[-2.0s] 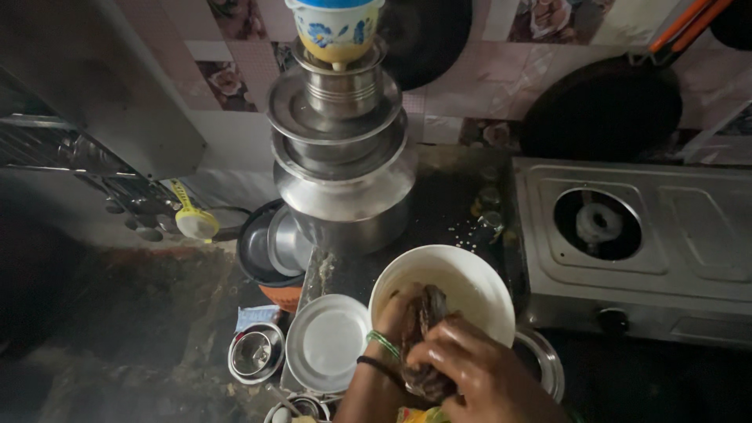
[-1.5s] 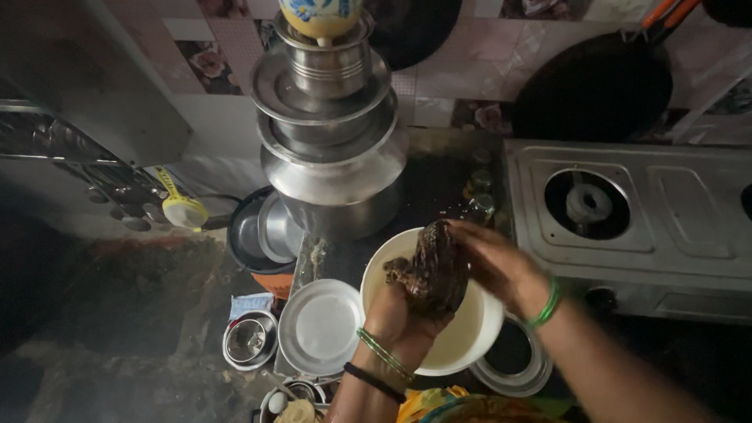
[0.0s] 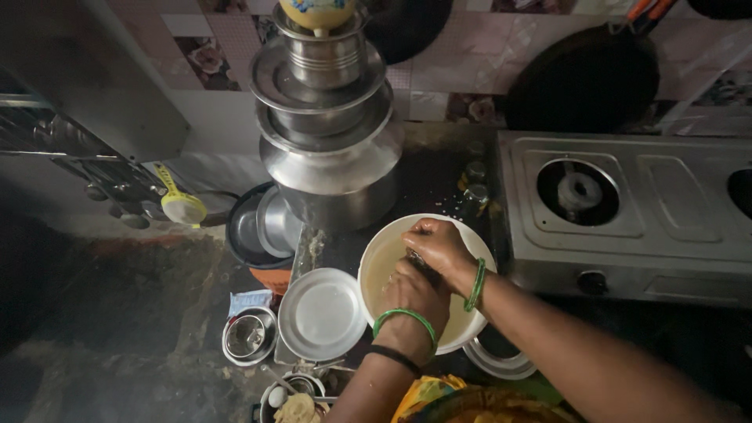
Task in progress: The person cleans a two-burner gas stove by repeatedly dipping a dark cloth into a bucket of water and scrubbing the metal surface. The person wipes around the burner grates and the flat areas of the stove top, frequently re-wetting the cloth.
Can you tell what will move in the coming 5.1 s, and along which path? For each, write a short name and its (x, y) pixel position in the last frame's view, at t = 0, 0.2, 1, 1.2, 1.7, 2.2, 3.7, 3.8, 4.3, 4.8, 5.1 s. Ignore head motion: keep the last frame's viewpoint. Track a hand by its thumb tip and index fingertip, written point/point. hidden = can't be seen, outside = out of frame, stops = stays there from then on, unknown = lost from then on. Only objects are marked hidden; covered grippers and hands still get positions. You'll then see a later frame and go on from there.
dark patterned cloth: (423, 267) (421, 268) (582, 214) (578, 212) (481, 262) (413, 249) (572, 236) (572, 225) (625, 245) (718, 195) (638, 226)
left hand: (445, 279)/(412, 278) (439, 284)/(412, 275) (570, 204)/(578, 205) (561, 203)/(593, 201) (482, 263)/(486, 262) (438, 272)/(431, 267) (550, 213)/(548, 221) (569, 213)/(563, 218) (606, 245)/(596, 231) (571, 223)/(563, 225) (611, 211)/(604, 215)
right hand: (404, 236)/(407, 241) (411, 235)/(413, 238) (642, 209)/(597, 213) (628, 223)/(590, 178) (464, 229)/(459, 219) (444, 266)/(438, 272) (711, 204)/(703, 211) (686, 219)/(671, 228) (647, 226)/(640, 245) outside (670, 243)/(650, 223)

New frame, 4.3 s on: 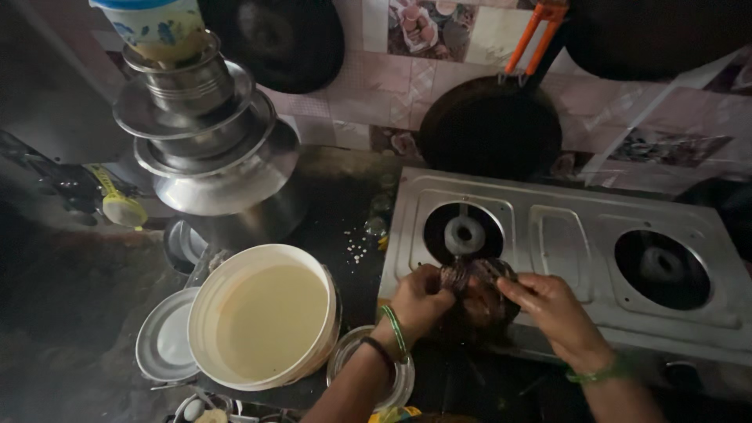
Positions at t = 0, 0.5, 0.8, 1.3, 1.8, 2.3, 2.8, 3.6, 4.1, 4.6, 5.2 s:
dark patterned cloth: (476, 296) (571, 255) (510, 277) (521, 262) (658, 245) (531, 280) (404, 243) (394, 232) (411, 189) (516, 201) (501, 295)
left hand: (451, 295)/(452, 278) (432, 267)/(432, 268) (467, 260)/(470, 263) (455, 258)/(448, 271) (467, 262)/(466, 248) (393, 298)/(383, 271) (396, 301)/(388, 288) (412, 309)/(408, 286) (419, 293)/(405, 273) (412, 293)/(405, 270) (405, 290)/(402, 266)
right hand: (500, 279)/(497, 298) (669, 242)/(647, 248) (549, 298)/(534, 274) (622, 235)/(627, 239) (698, 203)/(699, 202) (526, 312)/(516, 279) (403, 239)/(387, 215) (411, 251)/(380, 241) (437, 199)/(415, 188) (526, 229)/(514, 207) (513, 329)/(497, 300)

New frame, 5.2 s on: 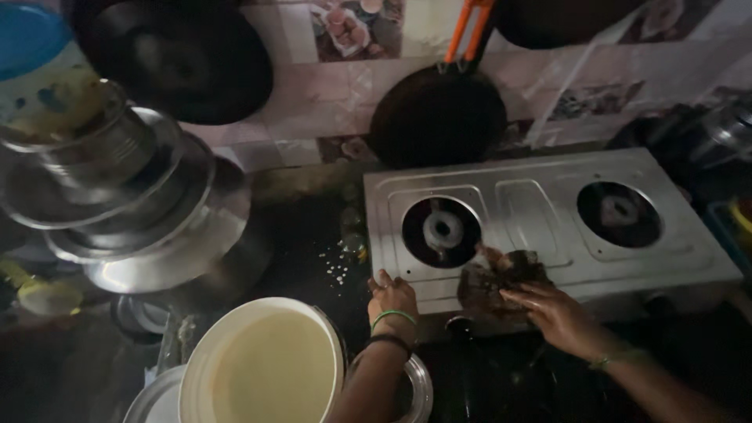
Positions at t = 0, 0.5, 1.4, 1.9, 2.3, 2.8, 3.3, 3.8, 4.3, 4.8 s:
dark patterned cloth: (499, 286) (513, 264) (531, 243) (528, 204) (587, 180) (677, 247) (517, 282) (519, 269) (505, 253) (503, 257)
left hand: (405, 305)/(394, 281) (465, 303)/(459, 273) (541, 310)/(506, 257) (589, 281)/(579, 249) (596, 312)/(579, 250) (551, 298)/(538, 258) (441, 321)/(429, 297) (455, 325)/(447, 293) (515, 307)/(502, 276) (512, 316)/(498, 288)
right hand: (519, 315)/(497, 292) (541, 271)/(536, 246) (567, 261)/(536, 250) (550, 204)/(529, 204) (609, 190)/(594, 178) (677, 269)/(683, 249) (514, 330)/(511, 288) (550, 265)/(534, 257) (514, 267)/(495, 248) (515, 286)/(491, 252)

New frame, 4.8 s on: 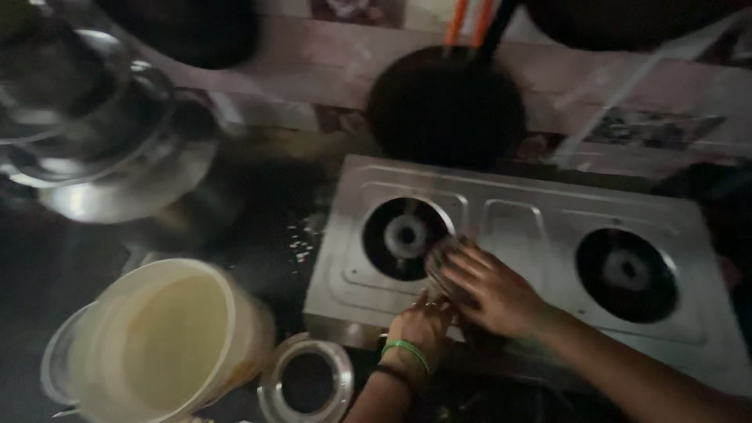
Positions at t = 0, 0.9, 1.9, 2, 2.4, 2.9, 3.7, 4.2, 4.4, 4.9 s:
dark patterned cloth: (452, 273) (407, 295) (643, 326) (584, 314) (505, 238) (658, 255) (561, 339) (342, 328) (147, 319) (195, 319)
left hand: (446, 337)/(443, 303) (324, 313)/(310, 291) (466, 354)/(465, 300) (492, 351)/(485, 294) (511, 332)/(490, 278) (509, 334)/(493, 281) (355, 333)/(373, 293) (254, 348)/(273, 332) (101, 302)/(122, 266) (188, 343)/(195, 336)
right hand: (455, 308)/(441, 265) (425, 336)/(398, 312) (636, 357)/(622, 324) (597, 358)/(572, 328) (535, 250)/(507, 252) (670, 253)/(664, 234) (532, 365)/(546, 337) (330, 337)/(339, 291) (167, 358)/(131, 297) (207, 325)/(195, 319)

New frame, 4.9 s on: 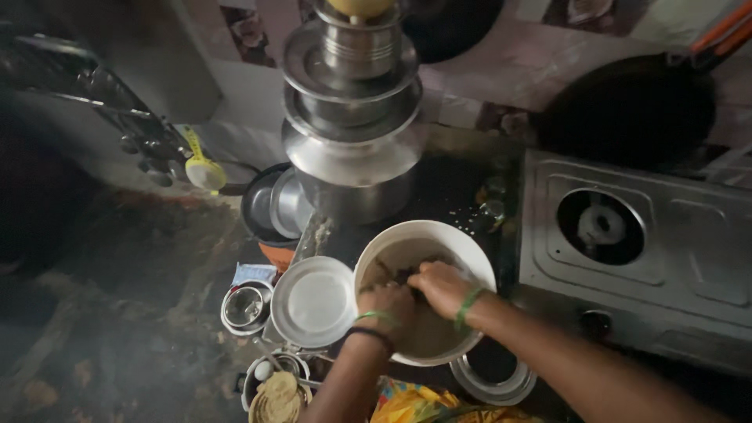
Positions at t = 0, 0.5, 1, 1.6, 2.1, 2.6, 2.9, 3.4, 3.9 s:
dark patterned cloth: (409, 282) (435, 289) (438, 259) (432, 299) (415, 284) hidden hidden hidden (425, 309)
left hand: (405, 303)/(401, 300) (432, 294)/(422, 275) (414, 276)/(411, 264) (418, 275)/(415, 254) (399, 267)/(394, 266) (467, 276)/(462, 289) (517, 381)/(512, 294) (492, 321)/(498, 277) (427, 297)/(417, 268)
right hand: (429, 287)/(411, 282) (447, 277)/(429, 264) (475, 236)/(454, 216) (436, 284)/(430, 274) (426, 301)/(414, 301) (426, 299)/(420, 292) (445, 304)/(442, 293) (452, 306)/(452, 290) (425, 276)/(417, 279)

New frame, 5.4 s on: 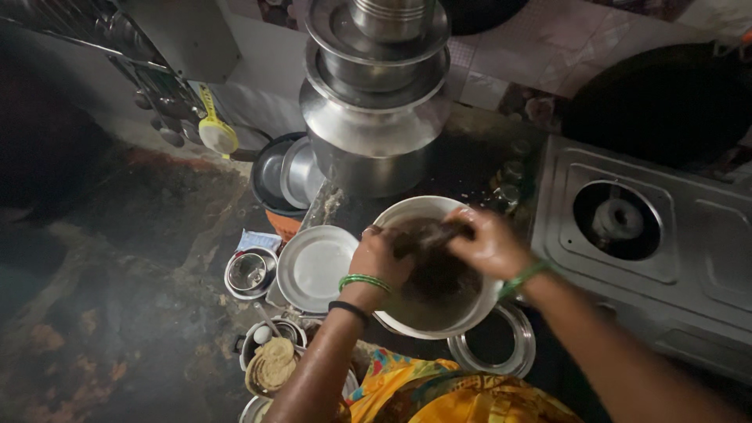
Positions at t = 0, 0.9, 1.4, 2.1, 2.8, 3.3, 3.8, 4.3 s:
dark patterned cloth: (432, 256) (448, 269) (479, 202) (423, 273) (519, 142) (417, 273) (464, 190) (442, 249)
left hand: (412, 256)/(407, 234) (444, 248)/(451, 234) (425, 255)/(425, 220) (418, 263)/(409, 223) (426, 261)/(427, 233) (416, 263)/(407, 219) (461, 255)/(459, 232) (444, 257)/(433, 235)
right hand: (456, 244)/(449, 227) (459, 271)/(446, 249) (577, 151)/(554, 142) (434, 284)/(418, 256) outside (427, 267)/(437, 254) (520, 153)/(502, 140) (479, 242)/(474, 228)

